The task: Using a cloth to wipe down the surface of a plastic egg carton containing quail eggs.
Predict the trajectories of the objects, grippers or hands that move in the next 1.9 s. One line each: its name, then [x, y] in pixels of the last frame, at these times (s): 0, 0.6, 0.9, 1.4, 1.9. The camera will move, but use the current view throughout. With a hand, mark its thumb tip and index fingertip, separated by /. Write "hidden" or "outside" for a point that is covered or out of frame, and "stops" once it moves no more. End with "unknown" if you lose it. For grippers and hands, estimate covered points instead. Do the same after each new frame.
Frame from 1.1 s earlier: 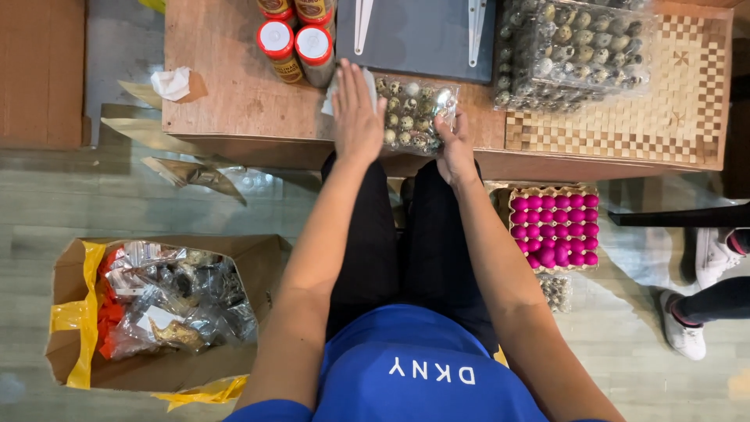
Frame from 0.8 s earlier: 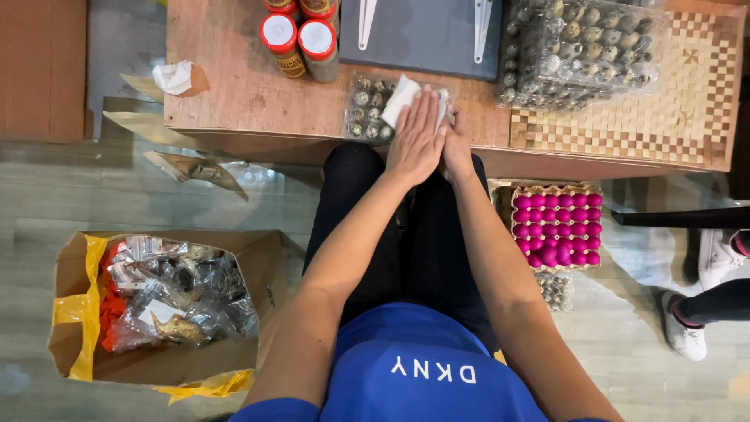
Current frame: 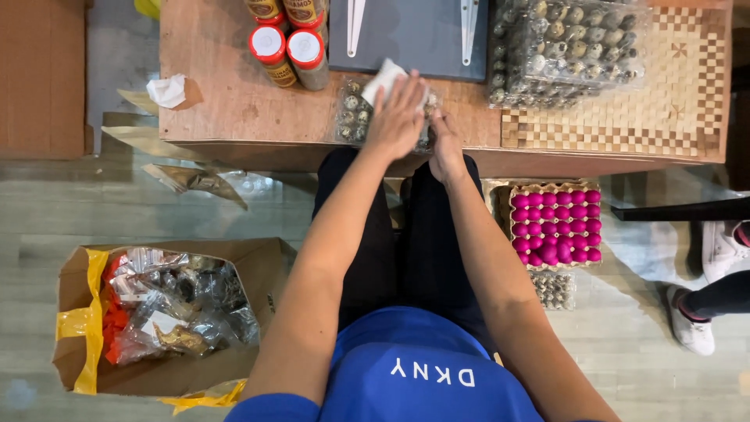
clear plastic quail egg carton: [386, 114] [388, 113] [389, 116] [400, 118] [547, 89]
white wiping cloth: [388, 84] [347, 115] [337, 114] [339, 118] [471, 89]
left hand: [422, 112]/[425, 85] [367, 130]/[342, 101] [349, 118]/[330, 112] [354, 116]/[338, 111] [485, 101]/[465, 78]
right hand: [433, 103]/[436, 100] [423, 111]/[430, 106] [413, 115]/[432, 102] [428, 130]/[450, 108] [582, 112]/[605, 90]

